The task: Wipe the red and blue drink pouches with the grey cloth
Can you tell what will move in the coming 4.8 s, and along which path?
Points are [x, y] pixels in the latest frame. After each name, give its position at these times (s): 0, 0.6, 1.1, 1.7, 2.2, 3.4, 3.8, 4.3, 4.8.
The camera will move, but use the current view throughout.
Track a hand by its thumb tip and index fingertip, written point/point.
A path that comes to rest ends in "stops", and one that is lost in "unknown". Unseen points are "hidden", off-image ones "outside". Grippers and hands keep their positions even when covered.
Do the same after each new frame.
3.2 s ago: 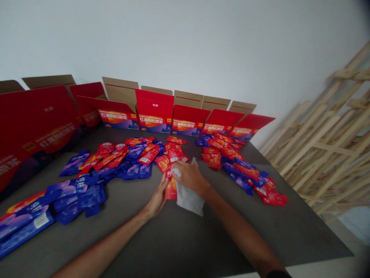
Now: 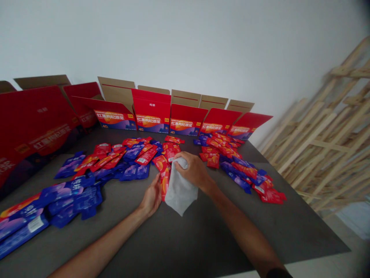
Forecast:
grey cloth: [180, 190] [179, 207] [181, 204] [179, 208] [184, 218] [175, 214] [182, 219] [176, 214] [193, 216]
red drink pouch: [165, 182] [159, 194] [162, 192] [159, 193] [160, 187] [159, 192] [159, 191] [159, 192] [162, 187]
left hand: [163, 175]/[168, 170] [161, 176]/[173, 175] [163, 177]/[172, 177] [161, 176]/[172, 174] [160, 174]/[173, 171] [161, 176]/[173, 174] [161, 174]/[173, 171] [161, 175]/[172, 173] [155, 174]/[170, 171]
right hand: [176, 163]/[173, 161] [161, 188]/[158, 183] [168, 175]/[166, 172] [163, 183]/[160, 179] [161, 197]/[157, 192] [166, 178]/[164, 175] [162, 192]/[160, 187] [164, 182]/[162, 178] [164, 186]/[170, 185]

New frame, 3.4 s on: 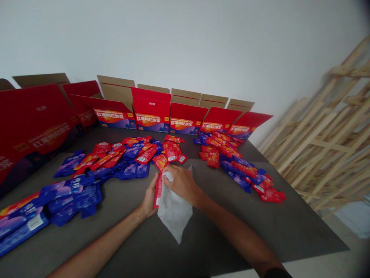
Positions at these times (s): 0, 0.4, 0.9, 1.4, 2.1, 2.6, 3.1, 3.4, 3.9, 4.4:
grey cloth: [175, 212] [182, 218] [176, 213] [192, 214] [197, 175] [218, 168] [221, 177] [219, 177] [203, 189] [202, 190]
red drink pouch: [159, 191] [159, 190] [158, 190] [162, 185] [195, 144] hidden hidden hidden [223, 161] [223, 161]
left hand: [161, 175]/[172, 173] [161, 173]/[172, 170] [161, 174]/[172, 172] [155, 173]/[169, 170] [154, 171]/[167, 165] [158, 173]/[168, 166] [165, 176]/[173, 170] [173, 181]/[178, 177] [171, 184]/[177, 182] [170, 187]/[173, 173]
right hand: [165, 177]/[163, 174] [162, 191]/[159, 186] [164, 181]/[162, 177] [163, 185]/[170, 184] [201, 146]/[199, 150] [225, 151]/[228, 150] [222, 154]/[224, 158] [218, 154]/[218, 156] [189, 164]/[189, 165] [187, 166]/[187, 166]

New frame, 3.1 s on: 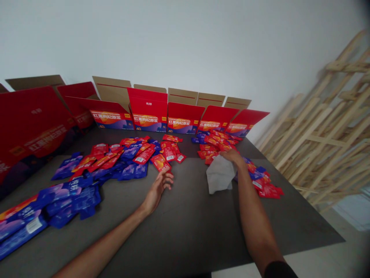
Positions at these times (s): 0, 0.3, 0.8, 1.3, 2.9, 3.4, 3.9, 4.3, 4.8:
grey cloth: [220, 175] [218, 175] [202, 187] [201, 188] [188, 180] [191, 179] [193, 182] [194, 178] [192, 182]
red drink pouch: [160, 162] [160, 162] [160, 162] [161, 164] [173, 192] [178, 198] [173, 193] [178, 198] [174, 194]
left hand: [163, 175]/[171, 170] [171, 180]/[176, 177] [169, 183]/[176, 181] [169, 186]/[171, 173] [168, 182]/[179, 188] [174, 189]/[182, 190] [168, 185]/[180, 190] [171, 188]/[183, 199] [172, 186]/[180, 187]
right hand: [220, 153]/[222, 156] [216, 152]/[216, 154] [188, 163]/[188, 164] [186, 165]/[185, 165] [178, 192]/[174, 186] [180, 189]/[175, 184] [176, 203]/[170, 197] [182, 186]/[178, 180] [177, 198]/[172, 191]

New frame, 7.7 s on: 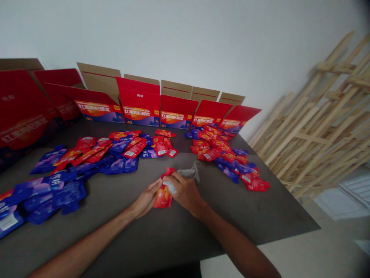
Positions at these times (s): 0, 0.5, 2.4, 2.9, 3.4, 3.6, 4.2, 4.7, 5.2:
grey cloth: [184, 176] [184, 177] hidden hidden [253, 157] [252, 143] [183, 181] stops
red drink pouch: [164, 192] [163, 187] hidden hidden [234, 150] stops
red drink pouch: [161, 148] [161, 148] [161, 148] [161, 148] [161, 148] [161, 148] [161, 148] [159, 147] [159, 167]
left hand: [165, 181]/[169, 179] [162, 179]/[166, 177] [160, 176]/[169, 170] [161, 177]/[170, 170] [164, 182]/[172, 174] [167, 186]/[174, 185] [148, 173]/[152, 164] [167, 163]/[168, 153] [163, 177]/[158, 163]

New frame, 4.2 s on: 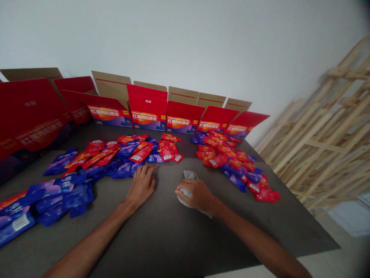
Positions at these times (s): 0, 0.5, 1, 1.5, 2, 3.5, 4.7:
grey cloth: [188, 188] [191, 189] [191, 188] [191, 194] [189, 193] [197, 192] [198, 195]
red drink pouch: [166, 153] [165, 151] [165, 172] [178, 189] [178, 187] [180, 195] [184, 182]
left hand: [154, 178]/[158, 169] [172, 168]/[173, 158] [168, 182]/[164, 168] [171, 193]/[176, 179] [173, 194]/[178, 179] [174, 197]/[182, 183] [179, 196]/[179, 176]
right hand: [176, 194]/[176, 193] [173, 198]/[173, 197] [179, 202]/[174, 195] [187, 186]/[185, 181] [180, 196]/[176, 192] [190, 186]/[187, 183] [191, 186]/[189, 182]

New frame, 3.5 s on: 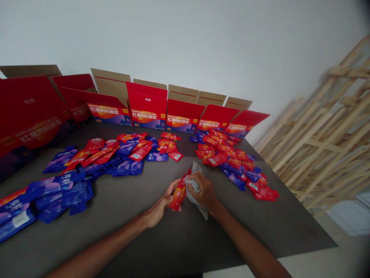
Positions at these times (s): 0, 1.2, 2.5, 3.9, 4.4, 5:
red drink pouch: [179, 193] [183, 180] [180, 191] [181, 192] [180, 182] [180, 189]
left hand: [173, 195]/[182, 181] [178, 194]/[178, 175] [177, 190]/[183, 177] stops
right hand: [189, 185]/[187, 181] [191, 184]/[188, 180] [185, 189]/[182, 184] [189, 182]/[185, 178] [179, 201]/[174, 196] [185, 190]/[180, 185]

